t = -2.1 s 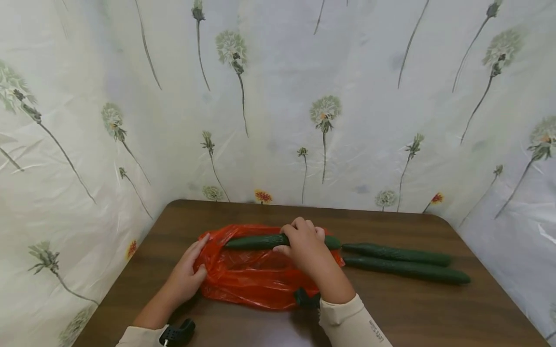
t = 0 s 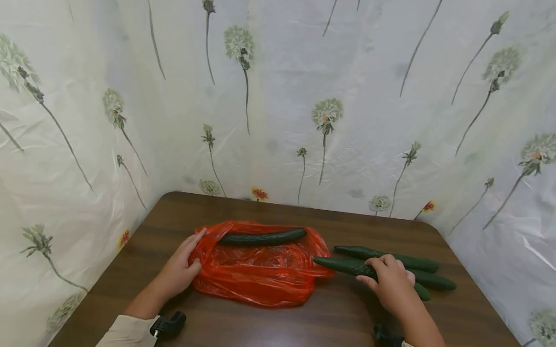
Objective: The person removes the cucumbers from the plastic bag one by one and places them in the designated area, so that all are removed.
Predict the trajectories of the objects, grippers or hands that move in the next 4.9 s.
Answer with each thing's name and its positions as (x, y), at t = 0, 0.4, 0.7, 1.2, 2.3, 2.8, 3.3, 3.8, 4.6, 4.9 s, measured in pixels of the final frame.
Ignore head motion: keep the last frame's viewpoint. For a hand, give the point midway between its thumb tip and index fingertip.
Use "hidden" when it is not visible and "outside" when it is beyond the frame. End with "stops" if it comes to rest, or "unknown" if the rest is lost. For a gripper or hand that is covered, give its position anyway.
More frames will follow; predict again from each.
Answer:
long green cucumber: (373, 272) (386, 276) (392, 279) (398, 283) stops
right hand: (368, 268) (379, 271) (383, 273) (387, 276) (389, 275) (388, 274) (386, 271) (365, 265) (306, 254) (292, 246)

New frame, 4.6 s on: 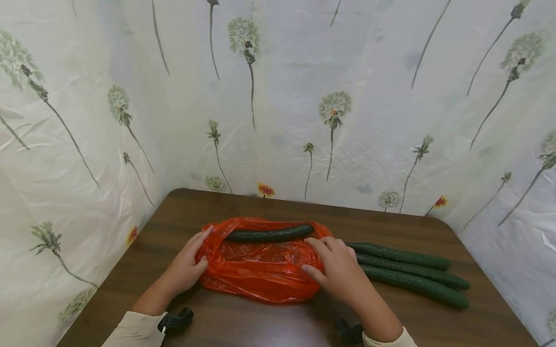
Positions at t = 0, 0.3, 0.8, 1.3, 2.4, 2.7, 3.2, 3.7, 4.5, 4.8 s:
right hand: (313, 251) (299, 243) (280, 236) (273, 231) (271, 233) (272, 233) (272, 233) (273, 234) (275, 238) (277, 240)

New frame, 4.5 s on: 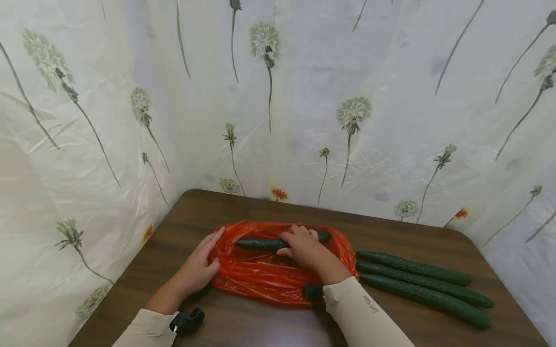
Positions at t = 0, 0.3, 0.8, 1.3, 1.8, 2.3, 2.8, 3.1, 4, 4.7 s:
dark green curved cucumber: (283, 245) (284, 246) (280, 247) (281, 248) (296, 254) (318, 267) (341, 282) (354, 290) (409, 304) (430, 307)
right hand: (287, 243) (290, 245) (287, 246) (288, 248) (303, 256) (321, 267) (342, 280) (353, 287) (401, 300) (421, 302)

